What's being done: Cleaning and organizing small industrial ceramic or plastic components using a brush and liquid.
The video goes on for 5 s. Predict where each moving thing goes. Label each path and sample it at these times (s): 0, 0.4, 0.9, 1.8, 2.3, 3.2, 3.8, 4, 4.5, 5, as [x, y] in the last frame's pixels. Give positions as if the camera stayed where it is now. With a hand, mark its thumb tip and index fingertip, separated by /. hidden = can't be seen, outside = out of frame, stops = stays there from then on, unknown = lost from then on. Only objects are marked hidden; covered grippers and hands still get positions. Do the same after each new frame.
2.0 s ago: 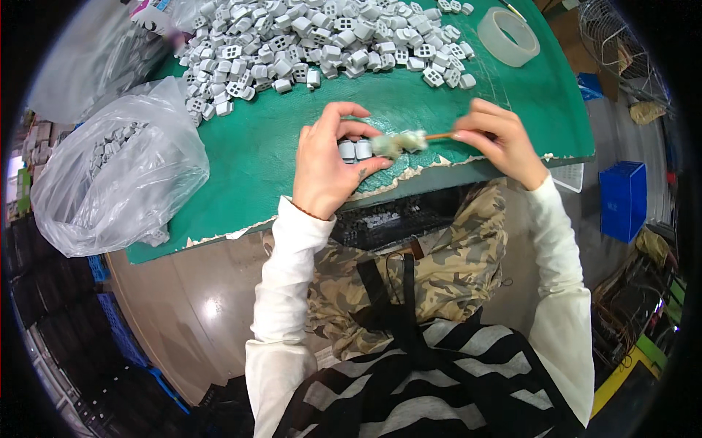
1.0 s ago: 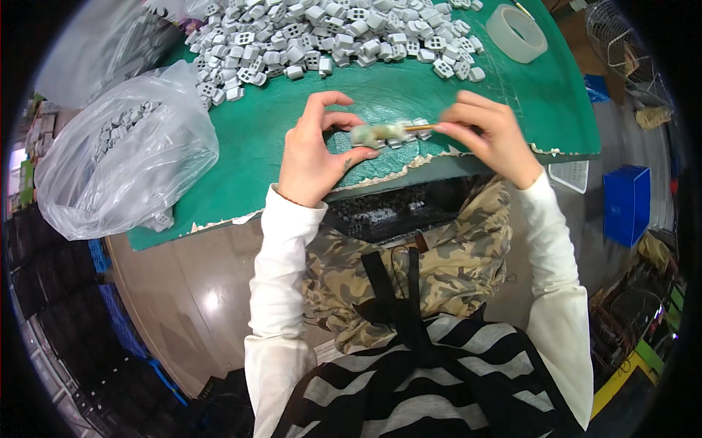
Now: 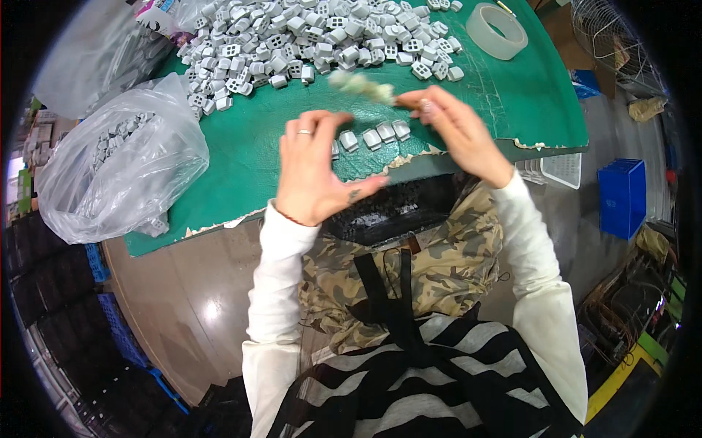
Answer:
wooden stick brush with cotton swab head: [382, 95] [369, 172] [446, 21] [470, 30] [386, 76] [412, 68] [429, 15] [407, 72] [432, 69] [451, 59]
small grey ceramic block: [386, 132] [383, 197] hidden hidden hidden hidden hidden hidden hidden hidden
small grey ceramic block: [401, 129] [397, 192] [411, 179] stops
small grey ceramic block: hidden hidden hidden [401, 120] [398, 131] [387, 129] [393, 132] [384, 135] hidden hidden
small grey ceramic block: hidden hidden hidden hidden hidden hidden [425, 60] [419, 103] [408, 108] [412, 114]
small grey ceramic block: hidden hidden hidden hidden hidden hidden [437, 69] [432, 111] [425, 108] [455, 100]
left hand: [373, 180]/[349, 118] [392, 232]/[386, 180] [415, 90]/[426, 67] [410, 137]/[390, 112] [387, 154]/[380, 119] [379, 161]/[368, 112] [402, 147]/[393, 119] [394, 147]/[384, 123] [413, 135]/[406, 97] [407, 126]/[417, 102]
right hand: [421, 105]/[403, 103] [411, 176]/[404, 174] [431, 79]/[451, 63] [450, 80]/[475, 71] [402, 145]/[399, 108] [406, 130]/[414, 99] [425, 68]/[443, 56] [421, 114]/[436, 102] [432, 131]/[434, 100] [445, 116]/[475, 107]

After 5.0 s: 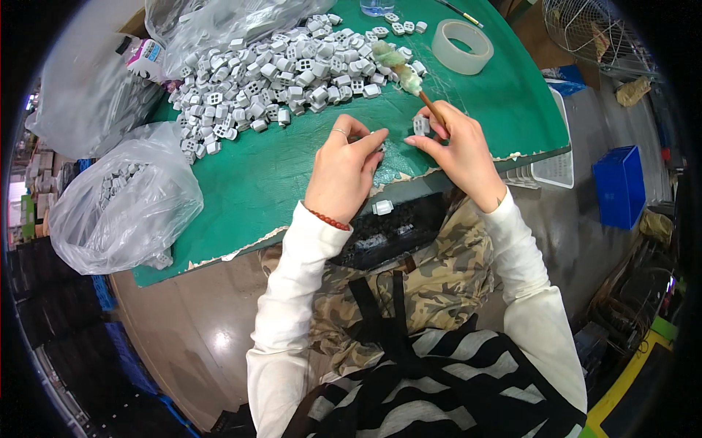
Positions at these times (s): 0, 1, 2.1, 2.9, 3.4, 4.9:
wooden stick brush with cotton swab head: [414, 85] [362, 121] [408, 146] [395, 153] [373, 158] [365, 141]
small grey ceramic block: hidden [320, 187] hidden [304, 189] [319, 180] [320, 179]
small grey ceramic block: hidden [333, 180] [358, 162] [334, 175] stops
small grey ceramic block: [381, 146] [368, 155] stops
small grey ceramic block: [421, 126] [383, 155] hidden [386, 152] stops
left hand: [378, 157]/[385, 133] [352, 192]/[335, 156] [383, 170]/[371, 148] [342, 199]/[309, 142] [339, 189]/[321, 143] [343, 187]/[310, 149]
right hand: [414, 142]/[441, 129] [384, 169]/[372, 141] [434, 144]/[436, 137] [424, 148]/[424, 141] [404, 153]/[403, 144] [401, 134]/[404, 133]

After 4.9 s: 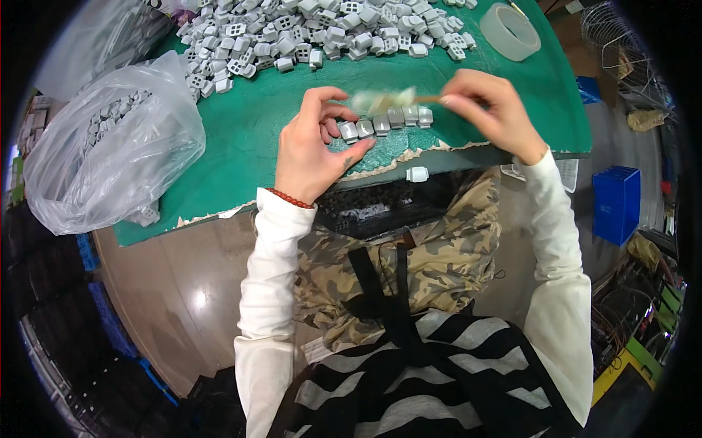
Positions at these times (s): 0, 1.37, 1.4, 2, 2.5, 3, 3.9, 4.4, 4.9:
wooden stick brush with cotton swab head: [405, 100] [470, 10] [470, 10] [512, 57] [468, 6] [491, 65] [458, 62] [442, 74] [455, 137]
small grey ceramic block: hidden hidden hidden hidden hidden [426, 131] [402, 126] [402, 126] [413, 126]
small grey ceramic block: hidden hidden hidden [437, 76] [426, 100] [414, 127] [414, 127] [414, 127] hidden
small grey ceramic block: hidden [451, 51] [451, 51] [468, 92] [467, 110] [446, 117] [422, 119] [423, 170] [423, 170]
small grey ceramic block: hidden hidden hidden hidden hidden hidden [316, 59] [365, 134] [387, 130]
left hand: [372, 146]/[342, 98] [406, 82]/[416, 63] [413, 65]/[424, 47] [432, 87]/[432, 61] [474, 129]/[469, 93] [411, 147]/[419, 113] [312, 68]/[318, 40] [365, 149]/[361, 124] [415, 146]/[405, 101]
right hand: [446, 101]/[449, 100] [442, 61]/[474, 53] [443, 60]/[474, 53] [479, 88]/[495, 97] [456, 50]/[478, 44] [456, 117]/[487, 115] [433, 114]/[459, 113] [431, 122]/[449, 121] [483, 147]/[483, 140]

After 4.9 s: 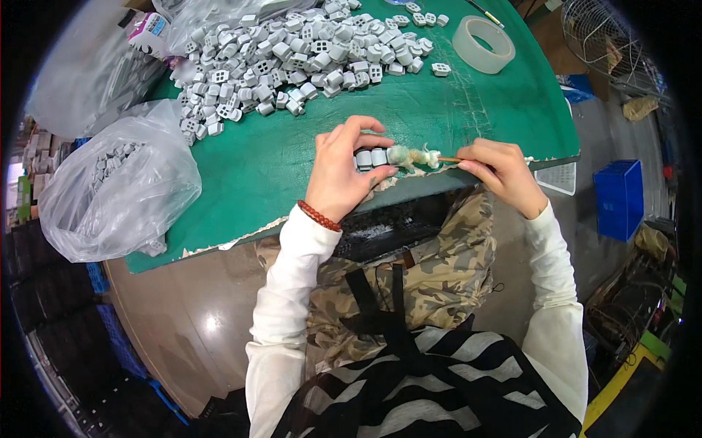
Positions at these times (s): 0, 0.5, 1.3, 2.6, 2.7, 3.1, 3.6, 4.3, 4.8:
wooden stick brush with cotton swab head: [432, 159] [402, 155] [386, 152] [434, 35] [423, 41] [433, 47] [423, 101] [409, 20] [358, 126]
small grey ceramic block: [364, 160] [359, 160] [346, 164] hidden hidden hidden hidden hidden hidden
small grey ceramic block: hidden hidden hidden [442, 64] [438, 66] [436, 76] [381, 140] [364, 165] [369, 161]
small grey ceramic block: hidden hidden hidden hidden [294, 102] [294, 107] [360, 158] [353, 175] [355, 169]
small grey ceramic block: hidden hidden hidden hidden hidden hidden hidden [402, 55] [375, 152]
left hand: [393, 172]/[378, 130] [386, 165]/[368, 133] [366, 176]/[345, 128] [319, 136]/[309, 111] [300, 110]/[290, 88] [298, 114]/[287, 102] [360, 166]/[354, 136] [377, 179]/[367, 151] [377, 179]/[367, 147]
right hand: [461, 166]/[460, 158] [442, 154]/[441, 145] [422, 153]/[429, 146] [438, 69]/[455, 54] [430, 72]/[441, 55] [433, 77]/[434, 73] [415, 133]/[424, 143] [399, 58]/[415, 50] [376, 148]/[386, 136]

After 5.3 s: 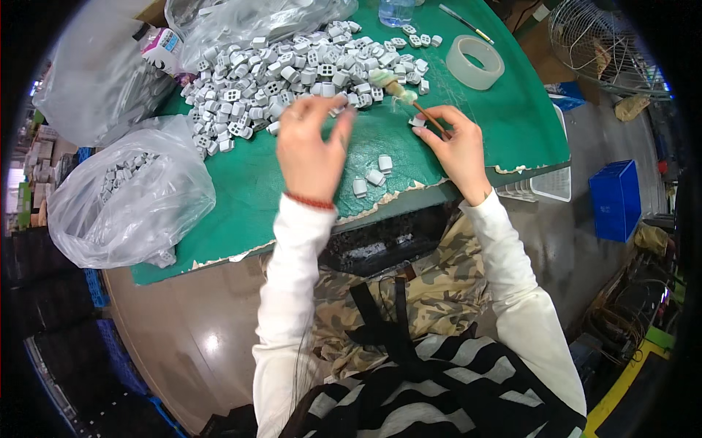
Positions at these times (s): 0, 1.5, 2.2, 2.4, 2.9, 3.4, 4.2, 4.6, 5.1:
wooden stick brush with cotton swab head: [408, 97] [391, 134] [412, 159] [387, 165] [421, 146] [373, 176] [403, 165] [429, 153] [434, 110]
small grey ceramic block: [418, 122] [394, 166] stops
small grey ceramic block: hidden [340, 183] [367, 179] [365, 183] [340, 182] stops
left hand: [348, 117]/[340, 99] [359, 194]/[347, 154] [390, 181]/[372, 150] [387, 182]/[368, 151] [369, 196]/[341, 137] [367, 190]/[339, 153] [371, 187]/[342, 156] [368, 187]/[339, 156] [368, 205]/[335, 141]
right hand: [417, 129]/[421, 115] [409, 158]/[403, 136] [440, 151]/[438, 145] [417, 157]/[415, 151] [452, 144]/[449, 138] [412, 169]/[408, 162] [432, 158]/[427, 151] [456, 148]/[450, 141] [451, 132]/[439, 133]

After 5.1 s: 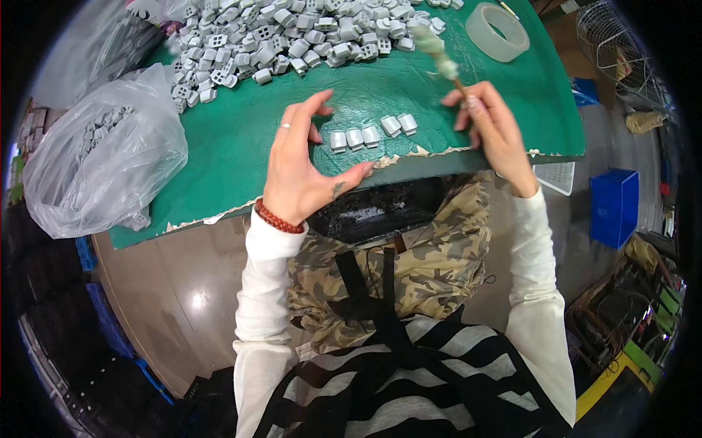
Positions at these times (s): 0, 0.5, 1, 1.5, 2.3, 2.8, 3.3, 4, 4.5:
wooden stick brush with cotton swab head: [450, 71] [384, 152] [385, 27] [358, 21] [365, 92] [318, 33] [360, 51] [434, 44] [376, 82]
small grey ceramic block: [371, 136] [376, 180] hidden hidden hidden hidden hidden hidden hidden
small grey ceramic block: [354, 138] [363, 189] hidden hidden hidden hidden hidden hidden hidden
small grey ceramic block: [391, 126] [388, 174] hidden hidden hidden hidden hidden hidden hidden
small grey ceramic block: [407, 124] [402, 176] hidden hidden hidden hidden hidden hidden hidden
small grey ceramic block: [338, 141] [351, 196] hidden hidden hidden hidden hidden hidden hidden
small grey ceramic block: hidden hidden [291, 63] [303, 77] [342, 135] stops
small grey ceramic block: hidden hidden hidden [359, 51] [361, 132] stops
small grey ceramic block: hidden hidden hidden hidden [272, 50] [328, 144] stops
small grey ceramic block: hidden hidden hidden hidden hidden [262, 73] [280, 124] [316, 150] [316, 150]
small grey ceramic block: hidden hidden hidden hidden hidden [340, 57] [365, 81] [375, 127] [375, 127]
small grey ceramic block: hidden hidden hidden hidden hidden hidden hidden [287, 57] [300, 157]
left hand: [363, 167]/[331, 91] [367, 225]/[363, 177] [283, 73]/[286, 52] [310, 81]/[296, 73] [282, 57]/[274, 42] [297, 110]/[289, 101] [283, 133]/[282, 109] [279, 73]/[290, 52] [307, 173]/[302, 143]
right hand: [466, 98]/[452, 97] [418, 171]/[412, 169] [372, 78]/[387, 59] [357, 54]/[363, 37] [372, 129]/[375, 117] [334, 67]/[355, 52] [364, 92]/[373, 74] [397, 94]/[403, 74] [384, 112]/[382, 110]

